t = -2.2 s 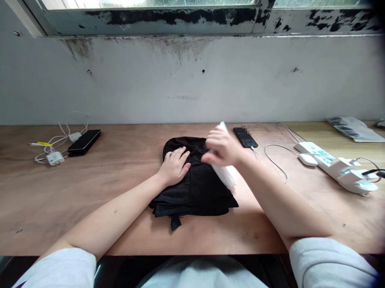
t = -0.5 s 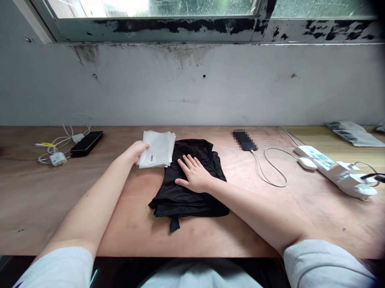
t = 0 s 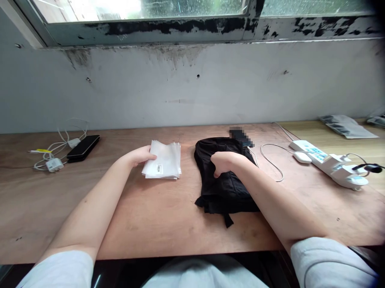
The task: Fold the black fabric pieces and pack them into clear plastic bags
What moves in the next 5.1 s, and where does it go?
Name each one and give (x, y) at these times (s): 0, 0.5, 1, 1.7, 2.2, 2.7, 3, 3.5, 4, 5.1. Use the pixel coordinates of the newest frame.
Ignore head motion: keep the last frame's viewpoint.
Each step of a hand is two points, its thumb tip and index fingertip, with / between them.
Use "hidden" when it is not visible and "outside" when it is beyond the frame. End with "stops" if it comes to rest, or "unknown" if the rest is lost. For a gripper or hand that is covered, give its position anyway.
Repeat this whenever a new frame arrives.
stack of clear plastic bags: (163, 160) (176, 169) (174, 159) stops
black fabric piece: hidden hidden hidden hidden hidden hidden hidden hidden (223, 175) (204, 171)
left hand: (158, 160)/(159, 153) (171, 164)/(160, 145) (195, 183)/(201, 170) (195, 189)/(196, 180) (197, 200)/(196, 186) (196, 183)/(196, 165) (196, 182)/(195, 166) (194, 180)/(193, 166) (193, 178)/(191, 165) (188, 181)/(194, 160)
right hand: (216, 178)/(216, 169) (198, 154)/(201, 146) (198, 154)/(201, 146) (198, 154)/(200, 146) (199, 154)/(201, 147) (199, 155)/(200, 147) (199, 153)/(201, 146) (200, 154)/(203, 158) (199, 150)/(201, 156) (221, 158)/(212, 144)

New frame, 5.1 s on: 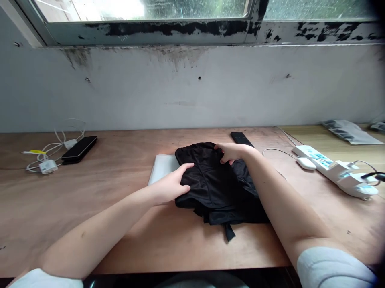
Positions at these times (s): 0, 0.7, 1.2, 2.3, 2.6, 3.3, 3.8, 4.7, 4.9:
black fabric piece: (205, 176) (199, 174) (193, 172) (184, 182) (184, 183) (189, 175) (192, 170) (201, 159) (203, 155)
left hand: (188, 187)/(194, 165) (207, 209)/(215, 196) (215, 213)/(225, 182) (176, 187)/(162, 192) (186, 187)/(171, 189) (187, 165)/(181, 164) (182, 182)/(192, 176) (182, 161)/(182, 153) (193, 179)/(194, 164)
right hand: (222, 163)/(213, 147) (219, 160)/(212, 147) (194, 153)/(194, 147) (191, 150)/(194, 153) (190, 150)/(196, 156) (199, 142)/(203, 140) (209, 133)/(208, 133) (221, 140)/(223, 137) (220, 136)/(223, 130)

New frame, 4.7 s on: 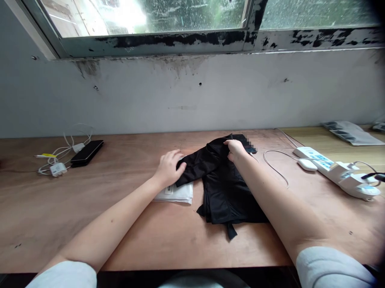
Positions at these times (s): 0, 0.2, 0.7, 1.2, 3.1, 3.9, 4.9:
black fabric piece: (203, 161) (205, 157) (189, 163) (193, 164) (206, 150) (202, 160) (200, 164)
left hand: (185, 164)/(185, 156) (195, 181)/(197, 166) (182, 164)/(183, 152) (189, 172)/(187, 159) (192, 176)/(187, 168) (192, 175)/(186, 179) (184, 171)/(185, 174)
right hand: (223, 143)/(225, 140) (221, 139)/(224, 133) (184, 179)/(183, 174) (201, 160)/(203, 161) (211, 148)/(210, 150) (202, 152)/(201, 151) (200, 157)/(199, 156)

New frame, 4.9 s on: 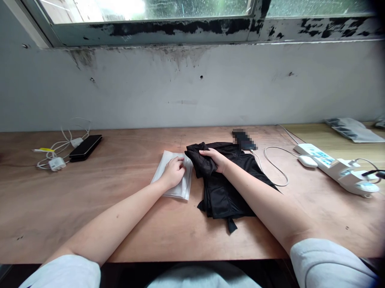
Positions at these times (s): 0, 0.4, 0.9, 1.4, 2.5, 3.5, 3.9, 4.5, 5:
black fabric piece: (200, 160) (202, 158) (202, 158) (203, 158) (203, 157) (202, 158) (194, 168) (192, 171) (190, 169)
left hand: (184, 167)/(185, 170) (190, 171)/(187, 164) (189, 171)/(187, 164) (181, 168)/(188, 159) (185, 167)/(187, 162) (185, 173)/(189, 157) (187, 167)/(192, 155) (181, 159)/(179, 165) (183, 162)/(180, 167)
right hand: (200, 153)/(199, 152) (201, 151)/(199, 150) (201, 151)/(199, 150) (201, 150)/(198, 151) (201, 151)/(199, 151) (201, 151)/(199, 151) (192, 160)/(190, 158) (187, 167)/(186, 164) (190, 164)/(185, 159)

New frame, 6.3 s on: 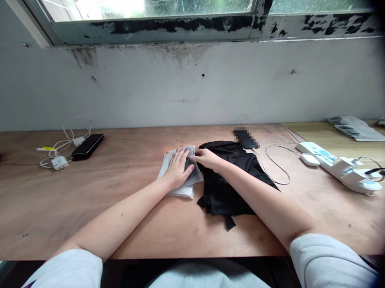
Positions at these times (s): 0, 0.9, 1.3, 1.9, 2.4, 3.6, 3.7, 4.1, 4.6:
black fabric piece: (186, 166) (185, 167) (179, 178) (179, 177) (179, 176) (181, 177) (181, 177) (180, 174) (166, 165)
clear plastic bag: (182, 167) (180, 169) (177, 175) (178, 174) (178, 173) (179, 174) (179, 174) (178, 173) (166, 165)
left hand: (192, 166)/(189, 151) (193, 168)/(189, 155) (189, 173)/(186, 168) (189, 170)/(188, 158) (188, 170)/(188, 159) (186, 170)/(187, 159) (186, 170)/(187, 158) (185, 170)/(183, 156) (174, 157)/(172, 146)
right hand: (189, 158)/(192, 159) (194, 167)/(189, 163) (194, 162)/(194, 164) (193, 162)/(190, 159) (194, 171)/(192, 175) (186, 190)/(181, 159) (186, 192)/(181, 159) (185, 184)/(185, 154) (184, 181)/(188, 157)

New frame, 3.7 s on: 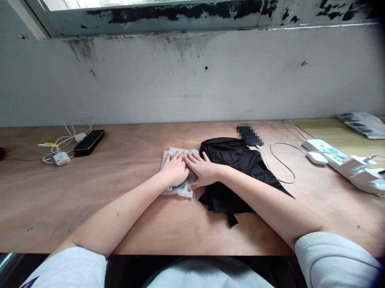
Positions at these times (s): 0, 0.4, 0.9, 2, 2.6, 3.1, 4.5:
black fabric piece: (183, 174) (181, 171) (168, 161) (175, 145) (180, 135) (182, 131) (183, 128)
clear plastic bag: (180, 171) (179, 170) (168, 161) (174, 147) (180, 136) (182, 132) (183, 129)
left hand: (188, 167)/(188, 155) (187, 167)/(185, 153) (176, 154)/(173, 143) (175, 156)/(178, 147) (187, 141)/(184, 133) (190, 138)/(187, 130) (190, 135)/(184, 136)
right hand: (188, 190)/(182, 156) (186, 182)/(187, 151) (186, 178)/(190, 154) unknown

